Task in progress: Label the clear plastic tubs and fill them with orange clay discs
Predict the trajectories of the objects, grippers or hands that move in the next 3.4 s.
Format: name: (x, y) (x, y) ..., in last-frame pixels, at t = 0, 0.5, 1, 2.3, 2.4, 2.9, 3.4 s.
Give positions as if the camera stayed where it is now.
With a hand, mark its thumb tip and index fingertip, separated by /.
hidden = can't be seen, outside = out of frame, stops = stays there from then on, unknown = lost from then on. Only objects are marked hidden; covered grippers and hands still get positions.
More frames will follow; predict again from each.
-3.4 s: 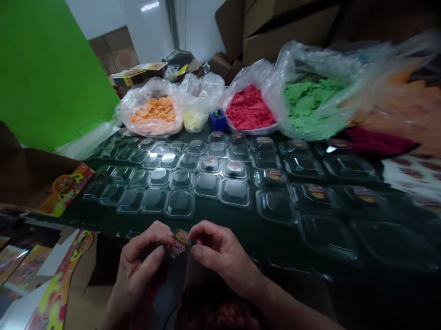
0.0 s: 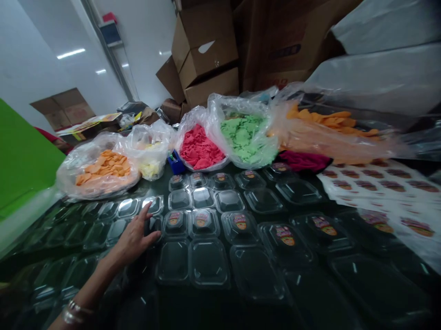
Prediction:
burger logo sticker: hidden hidden (151, 200) (134, 186) (132, 194) (141, 195) (149, 198)
left hand: (157, 230)/(150, 202) (151, 220)/(141, 192) (159, 229)/(151, 200) (127, 195)/(133, 189) (125, 197)/(131, 195) (132, 194)/(139, 194) (140, 193)/(147, 196)

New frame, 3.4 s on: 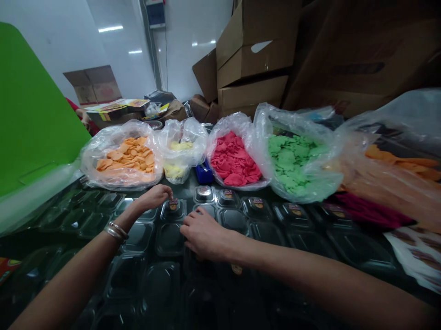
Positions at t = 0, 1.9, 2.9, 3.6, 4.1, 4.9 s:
white sheet of burger stickers: (420, 252) (420, 252) (440, 263) outside outside outside
left hand: (165, 198)/(171, 202) outside outside outside unknown
right hand: (186, 243)/(187, 237) outside outside outside unknown

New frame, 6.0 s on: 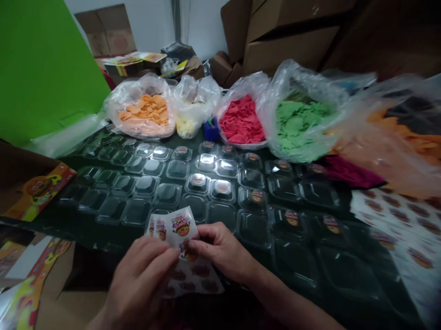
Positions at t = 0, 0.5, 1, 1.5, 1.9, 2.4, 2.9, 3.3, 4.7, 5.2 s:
white sheet of burger stickers: (181, 255) (168, 255) (173, 263) (173, 252) (167, 266) (183, 260) (181, 249) (173, 256) hidden hidden
burger logo sticker: (181, 225) (177, 237) (175, 234) (173, 231) (181, 237) (184, 234) (188, 232) (159, 230) (159, 147) (159, 149)
burger logo sticker: (161, 229) (163, 235) (163, 239) (163, 243) (164, 246) hidden hidden hidden hidden hidden
left hand: (158, 262)/(167, 253) (175, 255)/(177, 257) (172, 240)/(175, 249) (169, 243)/(175, 244) (158, 222)/(174, 219) (177, 233)/(180, 243) (183, 245)/(189, 246) (178, 227)/(174, 239) (160, 142)/(157, 144) (161, 144)/(157, 148)
right hand: (185, 244)/(179, 251) (187, 265)/(170, 279) (185, 250)/(181, 236) (192, 254)/(171, 257) (192, 256)/(173, 238) (194, 257)/(182, 228) (189, 237)/(184, 250) (187, 250)/(177, 262) unknown

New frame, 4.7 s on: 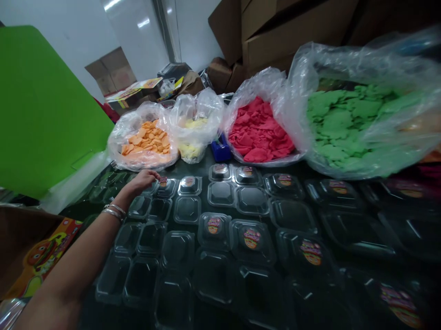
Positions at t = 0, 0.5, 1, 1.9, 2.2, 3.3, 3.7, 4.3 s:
burger logo sticker: hidden hidden hidden outside outside outside (140, 248) (174, 271)
left hand: (163, 176)/(160, 180) (165, 177)/(162, 181) (169, 183)/(164, 176) outside outside outside (125, 266)/(129, 260) (164, 328)/(160, 282)

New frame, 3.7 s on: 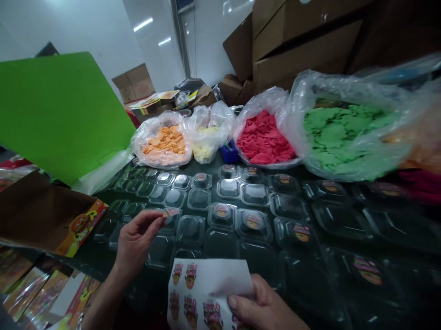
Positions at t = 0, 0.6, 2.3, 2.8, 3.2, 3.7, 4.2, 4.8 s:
white sheet of burger stickers: (224, 308) (232, 294) hidden hidden hidden outside (222, 327) outside
burger logo sticker: (171, 213) (197, 230) (163, 174) (166, 175) stops
burger logo sticker: hidden hidden hidden hidden hidden outside (259, 304) (256, 307)
left hand: (163, 221)/(164, 219) (193, 255)/(186, 235) (163, 170)/(162, 172) (166, 171)/(164, 171) (166, 168)/(162, 167) outside/(220, 324) (212, 275)/(207, 267) (250, 316)/outside

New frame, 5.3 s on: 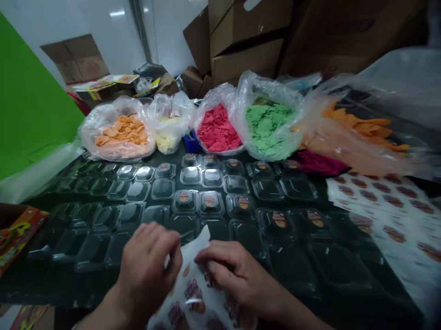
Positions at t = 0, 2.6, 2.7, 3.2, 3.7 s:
white sheet of burger stickers: (196, 293) (171, 242) (174, 269) (176, 329) (224, 314)
burger logo sticker: hidden hidden hidden (167, 303) (215, 282)
left hand: (176, 237)/(179, 242) (130, 164)/(130, 168) (152, 205)/(166, 190) (177, 263)/(185, 237) (222, 306)/(221, 303)
right hand: (209, 265)/(196, 271) (187, 249)/(190, 261) (198, 272)/(197, 285) outside/(220, 326) (225, 304)/(225, 323)

